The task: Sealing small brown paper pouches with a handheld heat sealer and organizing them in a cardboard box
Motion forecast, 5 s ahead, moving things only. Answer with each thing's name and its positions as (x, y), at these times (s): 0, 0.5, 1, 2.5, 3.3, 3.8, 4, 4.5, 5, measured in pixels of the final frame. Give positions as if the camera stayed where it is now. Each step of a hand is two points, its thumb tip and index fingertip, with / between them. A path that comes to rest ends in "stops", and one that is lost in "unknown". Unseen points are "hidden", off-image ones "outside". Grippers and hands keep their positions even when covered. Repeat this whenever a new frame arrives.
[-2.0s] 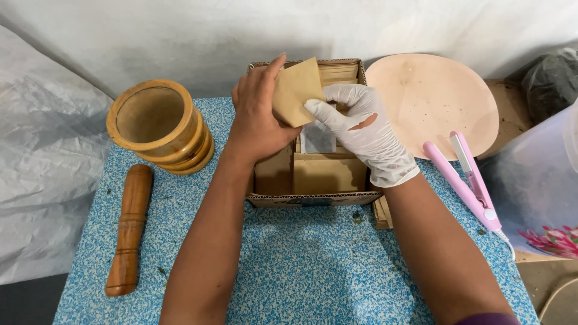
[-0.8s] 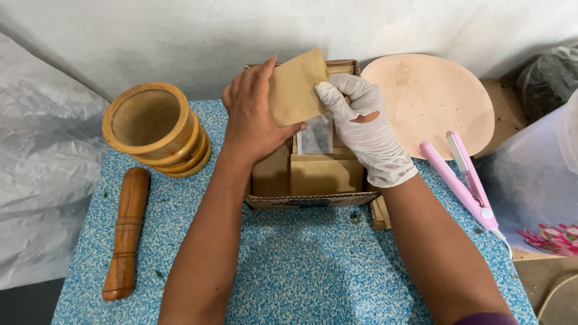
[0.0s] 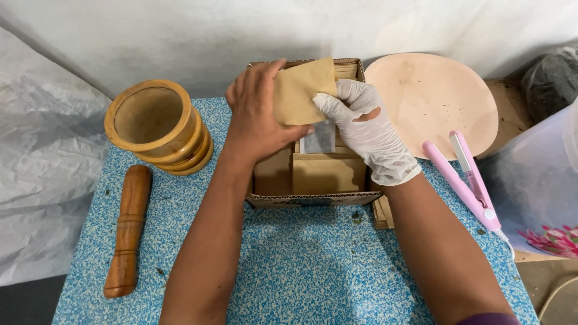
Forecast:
left hand: (314, 132)/(283, 64) (313, 128)/(286, 59) (309, 128)/(289, 66) (301, 134)/(296, 73) (303, 123)/(280, 62) (311, 130)/(283, 71) (312, 134)/(279, 64) (309, 128)/(287, 71) (317, 137)/(291, 65)
right hand: (315, 98)/(304, 87) (309, 100)/(298, 92) (310, 99)/(303, 80) (329, 106)/(315, 107) (314, 105)/(310, 114) (322, 101)/(316, 92) (324, 96)/(319, 97) (305, 107)/(315, 126) (303, 114)/(294, 112)

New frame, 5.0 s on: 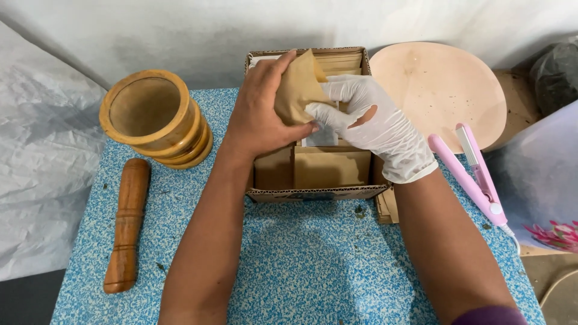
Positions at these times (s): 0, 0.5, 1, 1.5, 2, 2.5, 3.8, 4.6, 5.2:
brown paper pouch: (299, 88) (302, 82) (300, 85) (300, 92) (302, 98) (301, 105) (296, 98) (296, 104) (296, 103)
white tea bag: (321, 135) (321, 135) (321, 135) (321, 135) (321, 135) (321, 135) (327, 96) (337, 67) (328, 73)
left hand: (320, 129)/(294, 53) (311, 121)/(287, 46) (319, 125)/(282, 39) (306, 125)/(295, 54) (315, 131)/(304, 59) (319, 142)/(301, 82) (320, 131)/(294, 75) (320, 136)/(294, 75) (322, 139)/(297, 73)
right hand: (307, 104)/(296, 102) (313, 91)/(301, 87) (307, 97)/(297, 104) (318, 84)/(304, 76) (332, 101)/(305, 81) (327, 107)/(309, 91) (338, 84)/(340, 85) (360, 56)/outside (333, 80)/(361, 19)

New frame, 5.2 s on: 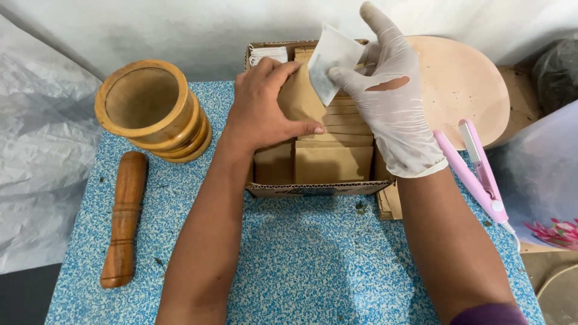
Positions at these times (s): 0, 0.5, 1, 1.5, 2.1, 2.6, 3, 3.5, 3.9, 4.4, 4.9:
brown paper pouch: (298, 97) (298, 97) (300, 96) (302, 95) (301, 93) (307, 89) (307, 88) (307, 87) (308, 90) (305, 83) (303, 80)
white tea bag: (334, 63) (331, 62) (321, 78) (319, 82) (318, 80) (328, 75) (329, 73) hidden hidden hidden hidden
left hand: (324, 134)/(300, 65) (324, 132)/(300, 66) (324, 132)/(297, 66) (322, 133)/(299, 65) (321, 131)/(301, 64) (316, 124)/(300, 61) (319, 125)/(302, 59) (319, 125)/(301, 60) (316, 124)/(306, 66) (316, 122)/(292, 67) (316, 120)/(288, 64)
right hand: (337, 72)/(367, 9) (332, 75)/(360, 21) (334, 69)/(349, 32) (326, 87)/(330, 47) (313, 97)/(335, 39) (313, 103)/(330, 24) (312, 99)/(332, 29) (314, 96)/(346, 27) (315, 104)/(332, 30) (313, 102)/(345, 19) (321, 86)/(348, 17)

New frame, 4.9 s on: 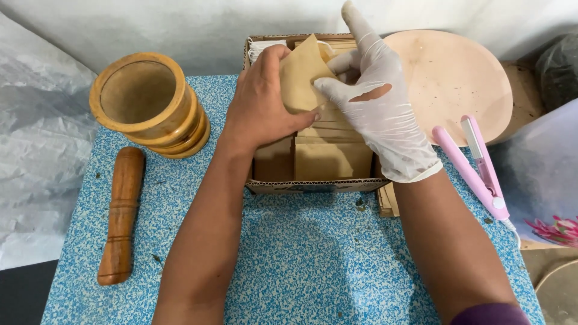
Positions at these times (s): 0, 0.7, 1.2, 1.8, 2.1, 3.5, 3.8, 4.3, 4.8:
brown paper pouch: (304, 75) (300, 80) (300, 80) (298, 79) (300, 80) (294, 99) (293, 98) (294, 102) (292, 117)
left hand: (317, 115)/(288, 58) (321, 118)/(296, 48) (322, 121)/(297, 42) (319, 113)/(294, 40) (315, 116)/(297, 42) (317, 125)/(298, 60) (315, 136)/(306, 58) (311, 128)/(305, 60) (296, 90)/(300, 52)
right hand: (323, 80)/(351, 8) (331, 70)/(344, 11) (329, 68)/(333, 25) (325, 102)/(321, 20) (319, 105)/(321, 18) (311, 105)/(314, 53) (308, 110)/(304, 58) (320, 106)/(322, 63) (329, 93)/(310, 60)

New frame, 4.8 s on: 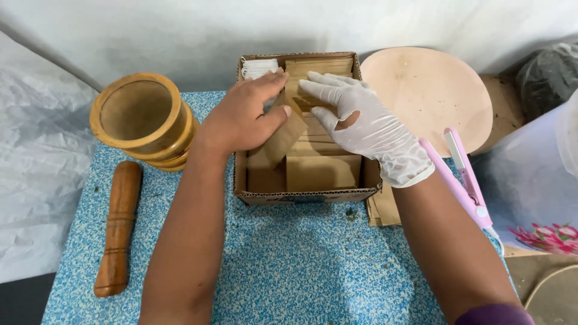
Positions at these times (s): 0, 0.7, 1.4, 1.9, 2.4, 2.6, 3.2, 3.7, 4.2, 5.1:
brown paper pouch: (283, 132) (288, 130) (288, 130) (288, 130) (288, 130) (288, 130) (289, 120) (289, 121) (286, 118) (285, 121)
pink handheld heat sealer: (460, 181) (460, 181) (480, 173) (451, 127) (360, 99) (340, 96) (337, 102) (326, 105) (322, 104) (315, 104)
left hand: (284, 109)/(288, 73) (429, 140)/(443, 113) (451, 158)/(481, 151) (405, 131)/(424, 101) (306, 121)/(302, 51) (286, 133)/(274, 84) (275, 94)/(278, 101) (277, 93)/(283, 98) (283, 98)/(285, 103) (283, 101)/(282, 108)
right hand: (316, 110)/(298, 80) (457, 146)/(455, 117) (468, 194)/(489, 173) (447, 141)/(454, 119) (354, 121)/(356, 71) (329, 115)/(327, 88) (329, 115)/(334, 95) (313, 119)/(318, 92) (313, 113)/(318, 85) (314, 111)/(316, 88)

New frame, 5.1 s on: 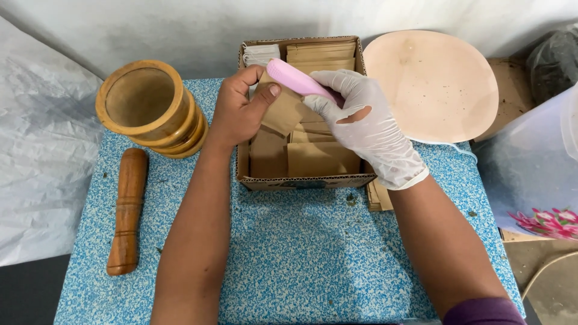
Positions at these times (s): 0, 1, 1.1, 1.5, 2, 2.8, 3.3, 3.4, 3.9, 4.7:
pink handheld heat sealer: (311, 87) (307, 85) (306, 87) (306, 82) (307, 84) (314, 80) (313, 77) (314, 76) (314, 75) (317, 72)
left hand: (279, 84)/(278, 92) (287, 73)/(285, 83) (285, 72)/(272, 94) (288, 66)/(261, 94) (302, 96)/(288, 63) (301, 96)/(285, 54) (295, 92)/(285, 58) (295, 91)/(285, 58) (290, 89)/(281, 78) (289, 90)/(280, 84)
right hand: (311, 95)/(312, 71) (310, 92)/(318, 103) (309, 92)/(314, 103) (314, 80)/(331, 109) (315, 80)/(318, 113) (321, 75)/(346, 109) (323, 75)/(340, 110) (324, 75)/(333, 107) (323, 75)/(333, 105) (323, 70)/(344, 106)

